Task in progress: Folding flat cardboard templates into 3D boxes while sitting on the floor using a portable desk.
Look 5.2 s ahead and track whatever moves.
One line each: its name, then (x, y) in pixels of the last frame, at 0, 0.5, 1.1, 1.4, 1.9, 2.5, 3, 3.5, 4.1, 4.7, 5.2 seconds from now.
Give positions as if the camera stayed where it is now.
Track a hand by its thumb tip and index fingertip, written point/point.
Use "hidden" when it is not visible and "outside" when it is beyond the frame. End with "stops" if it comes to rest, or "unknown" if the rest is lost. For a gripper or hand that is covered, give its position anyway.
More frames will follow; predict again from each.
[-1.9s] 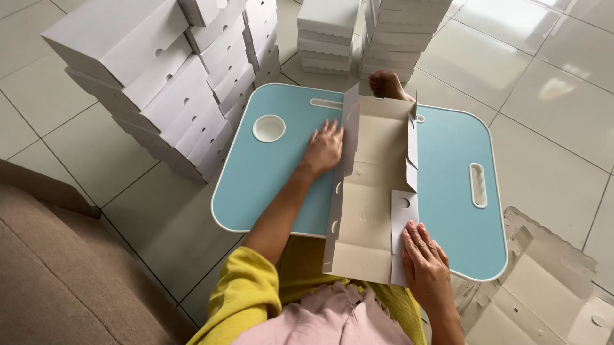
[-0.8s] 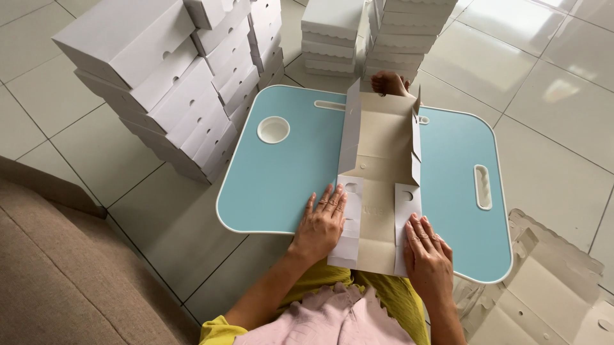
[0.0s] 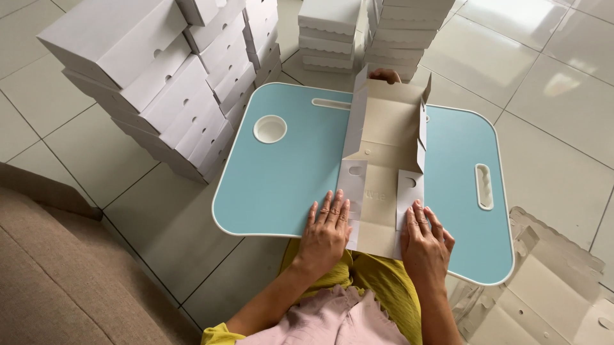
white cardboard box template: (386, 165) (387, 163) (384, 162) (384, 161) (383, 160) (384, 160) (385, 162) (384, 163) (384, 174) stops
left hand: (350, 228)/(346, 200) (362, 238)/(347, 198) (365, 248)/(355, 210) (361, 247)/(355, 224) (360, 245)/(351, 220) (342, 231)/(346, 216) (347, 226)/(351, 210) (341, 214)/(340, 205) (336, 218)/(344, 200) (334, 220)/(342, 201) (330, 218)/(341, 192)
right hand: (406, 226)/(409, 210) (404, 233)/(408, 231) (399, 244)/(401, 231) (398, 244)/(400, 229) (387, 251)/(398, 231) (391, 250)/(402, 232) (393, 255)/(400, 236) (395, 253)/(404, 235) (395, 269)/(398, 252) (404, 264)/(410, 243) (429, 246)/(436, 229)

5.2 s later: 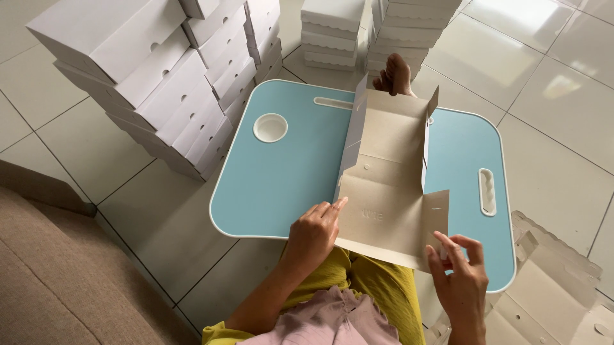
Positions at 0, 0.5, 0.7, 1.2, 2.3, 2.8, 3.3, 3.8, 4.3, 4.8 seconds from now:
white cardboard box template: (388, 180) (388, 182) (387, 181) (374, 174) (365, 168) stops
left hand: (330, 221)/(342, 195) (326, 216)/(337, 192) (322, 215)/(333, 192) (386, 250)/(383, 230) (388, 253)/(392, 228) stops
right hand: (430, 252)/(438, 235) (431, 243)/(433, 260) (428, 239)/(433, 262) (405, 233)/(411, 255) (396, 247)/(404, 225) stops

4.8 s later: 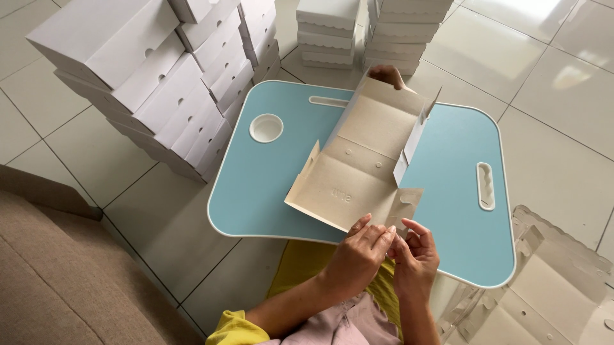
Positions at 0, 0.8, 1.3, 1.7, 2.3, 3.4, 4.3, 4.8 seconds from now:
white cardboard box template: (363, 165) (363, 166) (364, 165) (365, 164) (368, 166) (389, 173) (391, 178) (395, 178)
left hand: (383, 246)/(391, 227) (385, 246)/(389, 227) (387, 247)/(388, 226) (380, 247)/(388, 225) (391, 250)/(405, 219) (341, 210)/(344, 202) (347, 234)/(349, 217) (351, 236)/(353, 219)
right hand: (395, 238)/(404, 220) (393, 237)/(405, 217) (402, 238)/(413, 222) (402, 237)/(408, 229) (399, 240)/(396, 237) (448, 239)/(449, 231) (358, 254)/(356, 229) (364, 250)/(365, 230)

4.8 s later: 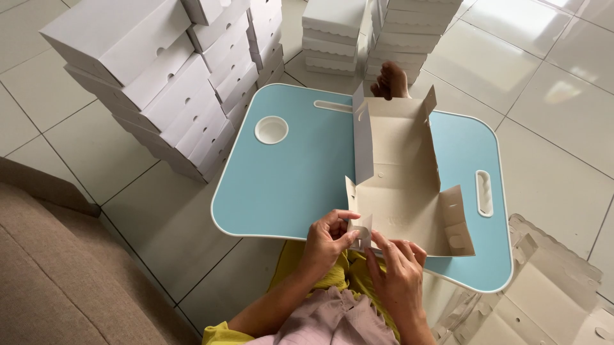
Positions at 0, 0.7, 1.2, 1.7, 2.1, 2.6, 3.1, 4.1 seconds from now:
white cardboard box template: (402, 181) (403, 182) (405, 182) (405, 182) (396, 183) (389, 180) (390, 182) (384, 181)
left hand: (357, 237)/(359, 220) (360, 240)/(363, 223) (363, 241)/(366, 222) (363, 235)/(359, 213) (351, 225)/(356, 216) (343, 218)/(343, 209) (329, 213)/(338, 204) (331, 193)/(335, 184)
right hand: (369, 251)/(372, 231) (367, 249)/(373, 229) (367, 246)/(371, 224) (367, 245)/(367, 230) (352, 256)/(350, 231) (433, 237)/(434, 226) (440, 228)/(449, 209) (431, 223)/(421, 215)

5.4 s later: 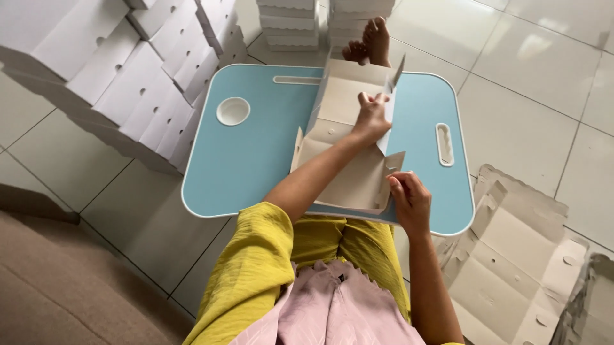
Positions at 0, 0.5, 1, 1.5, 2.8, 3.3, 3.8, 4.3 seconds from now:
white cardboard box template: (350, 142) (349, 140) (347, 146) (342, 151) (345, 151) stops
left hand: (385, 123)/(386, 101) (386, 135)/(399, 126) (385, 170)/(390, 157) (377, 174)/(380, 163) (380, 178)/(380, 172) (383, 182)/(383, 175) (387, 181)/(385, 174) (392, 183)/(398, 167)
right hand: (393, 180)/(387, 179) (390, 176)/(385, 175) (393, 171)/(394, 161) (394, 174)/(401, 160) (399, 176)/(410, 160) (402, 178)/(411, 163) (404, 180)/(407, 175) (399, 178)/(400, 179)

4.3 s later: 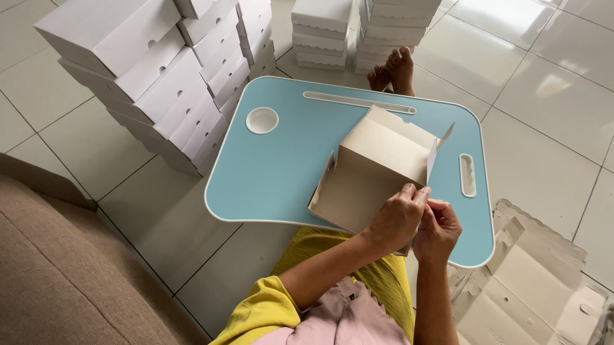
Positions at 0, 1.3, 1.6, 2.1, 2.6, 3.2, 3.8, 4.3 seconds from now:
white cardboard box template: (375, 175) (380, 171) (383, 170) (387, 172) (388, 174) (392, 173) (385, 168) (381, 166)
left hand: (417, 208)/(425, 192) (340, 183)/(344, 167) (340, 191)/(344, 169) (334, 199)/(335, 182) (348, 192)/(342, 185) (354, 193)/(349, 183) (348, 180)/(344, 160) (337, 176)/(334, 160)
right hand: (425, 204)/(425, 205) (440, 179)/(439, 164) (355, 188)/(349, 165) (351, 196)/(340, 187) (357, 203)/(357, 181) (361, 200)/(359, 181) (361, 181)/(353, 175) (345, 181)/(341, 172)

